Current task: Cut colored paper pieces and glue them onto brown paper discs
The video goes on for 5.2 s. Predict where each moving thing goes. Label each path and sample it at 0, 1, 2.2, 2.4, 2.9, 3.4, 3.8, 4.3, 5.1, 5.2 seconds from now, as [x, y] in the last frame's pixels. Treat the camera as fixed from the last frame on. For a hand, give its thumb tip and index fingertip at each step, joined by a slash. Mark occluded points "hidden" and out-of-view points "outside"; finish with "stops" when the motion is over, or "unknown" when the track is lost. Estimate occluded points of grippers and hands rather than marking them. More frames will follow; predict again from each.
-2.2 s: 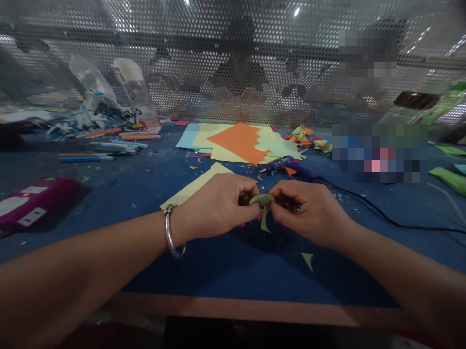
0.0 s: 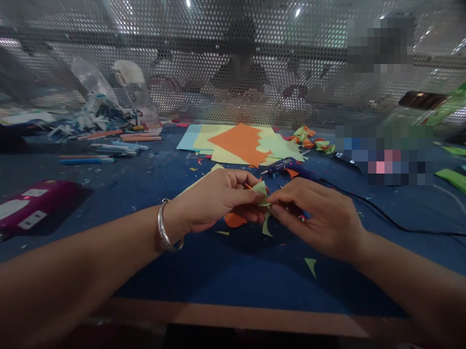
light green folded paper circle: [261, 193] [266, 200] [264, 206] [264, 206] [268, 202] [269, 206] [271, 199] [276, 206] stops
left hand: [273, 198]/[268, 198] [269, 207]/[266, 217] [260, 211]/[253, 219] [263, 213]/[252, 221] [276, 209]/[263, 220] [274, 216]/[264, 222] [240, 205]/[240, 204] [239, 209]/[233, 197] [243, 218]/[232, 209] [237, 214]/[233, 210]
right hand: [279, 206]/[272, 206] [278, 200]/[278, 205] [277, 208]/[278, 212] [275, 206]/[276, 210] [275, 202]/[282, 207] [275, 204]/[284, 210] [279, 199]/[285, 203] [287, 202]/[293, 207] [290, 192]/[293, 196] [290, 192]/[293, 197]

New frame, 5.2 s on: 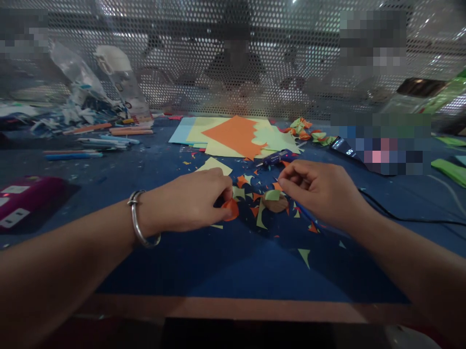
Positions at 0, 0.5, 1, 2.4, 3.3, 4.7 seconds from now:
orange paper circle: [230, 209] [234, 183] [253, 189] [257, 189] [264, 189] [258, 191]
left hand: [231, 207]/[227, 203] [234, 178]/[236, 178] [250, 182]/[249, 184] [265, 187]/[263, 173] [264, 193]/[265, 169] [261, 198]/[261, 180]
right hand: [285, 183]/[287, 189] [276, 189]/[272, 190] [271, 198]/[267, 199] [271, 193]/[273, 196] [275, 189]/[276, 194] [268, 194]/[268, 200]

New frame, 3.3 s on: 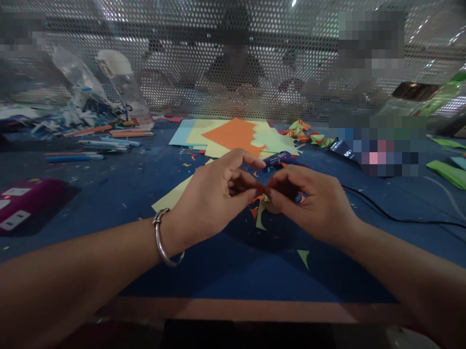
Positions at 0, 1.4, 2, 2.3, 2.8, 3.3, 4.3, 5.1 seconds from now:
left hand: [263, 194]/[264, 171] [261, 200]/[260, 182] [261, 204]/[257, 192] [266, 199]/[255, 181] [254, 197]/[250, 182] [259, 201]/[262, 191] [260, 201]/[253, 208] [264, 174]/[259, 168]
right hand: [274, 191]/[275, 196] [268, 196]/[268, 202] [274, 203]/[274, 208] [272, 199]/[272, 201] [275, 198]/[274, 201] [273, 203]/[269, 203] [274, 200]/[273, 201] [278, 194]/[274, 197]

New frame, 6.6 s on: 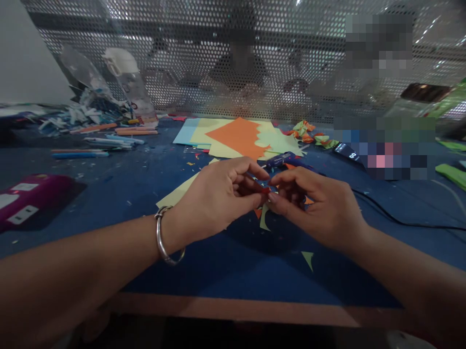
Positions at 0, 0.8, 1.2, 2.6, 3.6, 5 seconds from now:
orange paper circle: [264, 193] [265, 196] [263, 199] [263, 200] [255, 196] [281, 191]
left hand: [272, 201]/[270, 184] [266, 201]/[268, 192] [269, 206]/[269, 191] [261, 200]/[265, 200] [247, 210]/[250, 208] [261, 198]/[267, 195]
right hand: [275, 196]/[273, 187] [278, 197]/[275, 201] [276, 199]/[276, 206] [282, 185]/[284, 194] [282, 197]/[283, 202] [287, 191]/[289, 195]

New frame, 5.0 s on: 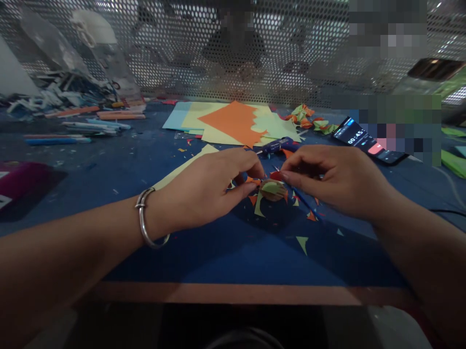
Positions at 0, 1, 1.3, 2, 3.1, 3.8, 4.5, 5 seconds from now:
light green folded paper circle: [272, 186] [262, 188] [264, 178] [266, 173] [255, 180] [250, 166] [245, 154] [241, 151]
orange paper circle: [277, 176] [263, 191] [263, 185] [263, 180] [255, 171] [263, 193] [245, 165] [242, 160]
blue hot glue gun: [284, 147] [284, 147] [284, 147] [284, 147] [284, 147] [284, 147] [284, 146] [296, 129]
left hand: [255, 184]/[262, 180] [253, 189]/[258, 190] [258, 186]/[259, 170] [270, 176]/[258, 160] [264, 180]/[247, 170] [261, 185]/[266, 190] [247, 162]/[244, 157] [245, 158]/[241, 153]
right hand: [282, 176]/[284, 181] [274, 191]/[271, 190] [272, 185]/[274, 189] [268, 181]/[272, 187] [269, 179]/[267, 186] [274, 172]/[276, 185] [288, 155]/[296, 147] [305, 144]/[315, 132]

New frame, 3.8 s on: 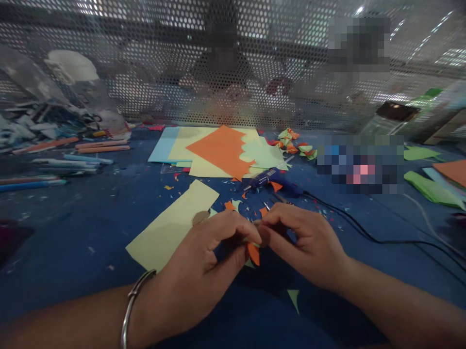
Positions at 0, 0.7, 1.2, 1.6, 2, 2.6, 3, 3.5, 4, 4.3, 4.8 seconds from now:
light green folded paper circle: [239, 219] [234, 204] [230, 199] [233, 198] [232, 199] [231, 200] [231, 199] [231, 198] [234, 199] [237, 206] [243, 216]
orange paper circle: [253, 252] [234, 215] [231, 207] [234, 209] [235, 210] [234, 212] [232, 210] [232, 208] [233, 208] [237, 215] [243, 225]
blue hot glue gun: [274, 179] [274, 178] [283, 169] [280, 173] [277, 174] [277, 176] [277, 174] [278, 174] [280, 174] [281, 183] [279, 188]
left hand: [251, 243]/[257, 250] [236, 213]/[233, 205] [235, 206]/[231, 199] [236, 207]/[232, 199] [235, 209]/[228, 198] [235, 210]/[225, 199] [234, 209]/[224, 199] [237, 205]/[228, 197] [237, 205]/[227, 204] [243, 213]/[231, 209] [252, 222]/[240, 218]
right hand: [263, 226]/[267, 238] [278, 188]/[285, 179] [293, 183]/[301, 171] [294, 188]/[302, 178] [293, 189]/[303, 184] [294, 188]/[306, 187] [296, 187]/[307, 188] [297, 186]/[308, 188] [292, 187]/[303, 182] [290, 186]/[299, 184] [263, 219]/[261, 205]

